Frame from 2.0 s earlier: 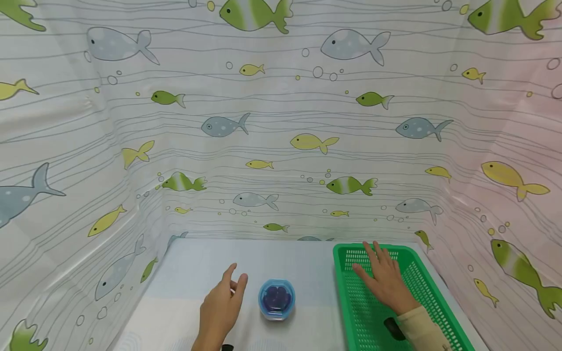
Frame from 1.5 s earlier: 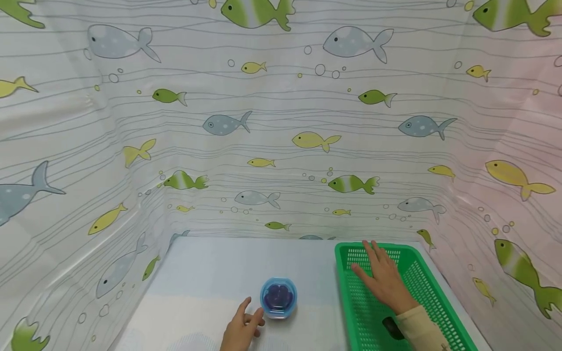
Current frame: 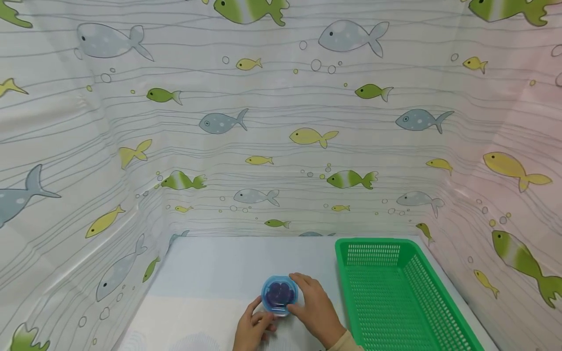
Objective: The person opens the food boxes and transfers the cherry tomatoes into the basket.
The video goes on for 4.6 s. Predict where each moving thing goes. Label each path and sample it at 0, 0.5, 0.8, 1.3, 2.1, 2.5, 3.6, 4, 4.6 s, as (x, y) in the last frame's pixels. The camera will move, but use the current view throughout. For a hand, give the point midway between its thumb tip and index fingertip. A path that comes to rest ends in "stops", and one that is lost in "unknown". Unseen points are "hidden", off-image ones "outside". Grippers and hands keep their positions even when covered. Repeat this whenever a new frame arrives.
blue plastic lid: (279, 293) (279, 293) (279, 293) (279, 285) (277, 246) (286, 251) (287, 272) stops
right hand: (283, 293) (279, 315) (278, 317) (280, 294) (288, 252) (294, 259) (295, 275) (291, 262) (260, 292)

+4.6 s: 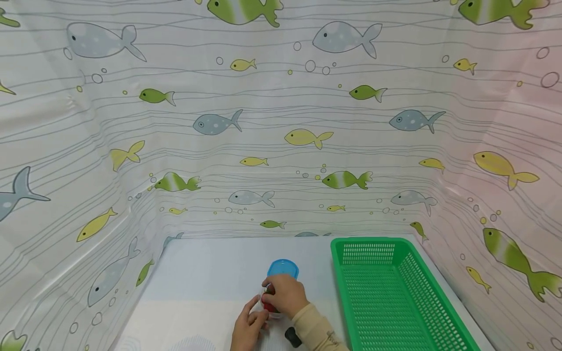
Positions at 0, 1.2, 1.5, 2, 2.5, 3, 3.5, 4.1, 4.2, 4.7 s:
red cherry tomato: hidden hidden hidden hidden hidden hidden (267, 279) (294, 252) (299, 249) (326, 240)
right hand: (257, 294) (259, 301) (259, 296) (259, 297) (257, 299) (257, 299) (259, 280) (287, 253) (293, 251) (320, 242)

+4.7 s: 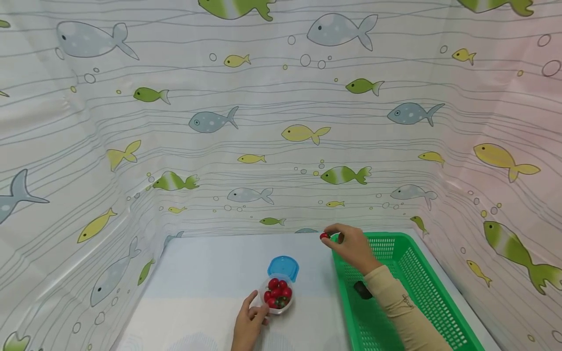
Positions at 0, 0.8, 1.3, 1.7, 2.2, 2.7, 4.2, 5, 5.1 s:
red cherry tomato: (324, 237) (350, 252) (352, 266) (353, 271) (355, 279) stops
right hand: (319, 238) (344, 254) (346, 269) (348, 268) (333, 241) (287, 255) (264, 306) stops

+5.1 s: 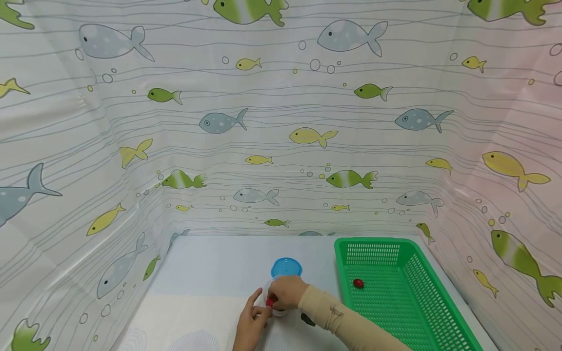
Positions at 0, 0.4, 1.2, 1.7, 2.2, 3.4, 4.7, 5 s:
red cherry tomato: hidden hidden (271, 297) (272, 287) (290, 267) (351, 252) (371, 275) (371, 277)
right hand: (266, 308) (265, 306) (263, 302) (266, 290) (281, 271) (344, 255) (365, 276) (360, 266)

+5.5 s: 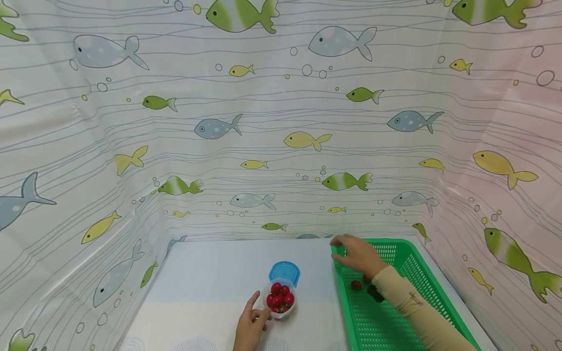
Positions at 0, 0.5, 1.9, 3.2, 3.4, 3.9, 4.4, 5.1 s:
red cherry tomato: hidden hidden hidden (277, 275) (281, 266) (304, 254) (327, 244) (361, 252)
right hand: (327, 253) (299, 257) (269, 305) (269, 279) (273, 269) (298, 256) (323, 245) (356, 254)

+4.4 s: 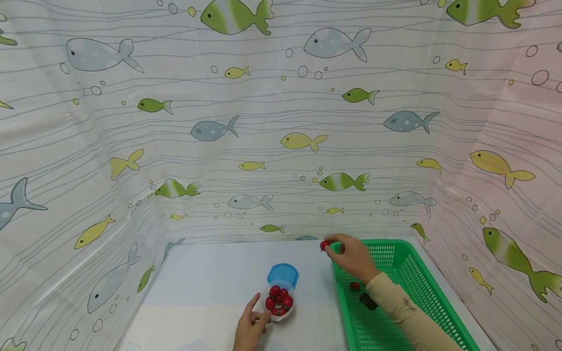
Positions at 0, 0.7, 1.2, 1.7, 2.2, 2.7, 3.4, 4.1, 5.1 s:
red cherry tomato: (324, 246) (359, 254) (376, 261) (378, 273) (377, 278) (387, 286) stops
right hand: (321, 246) (354, 255) (371, 262) (372, 276) (372, 279) (360, 265) (314, 259) (279, 270) (268, 292)

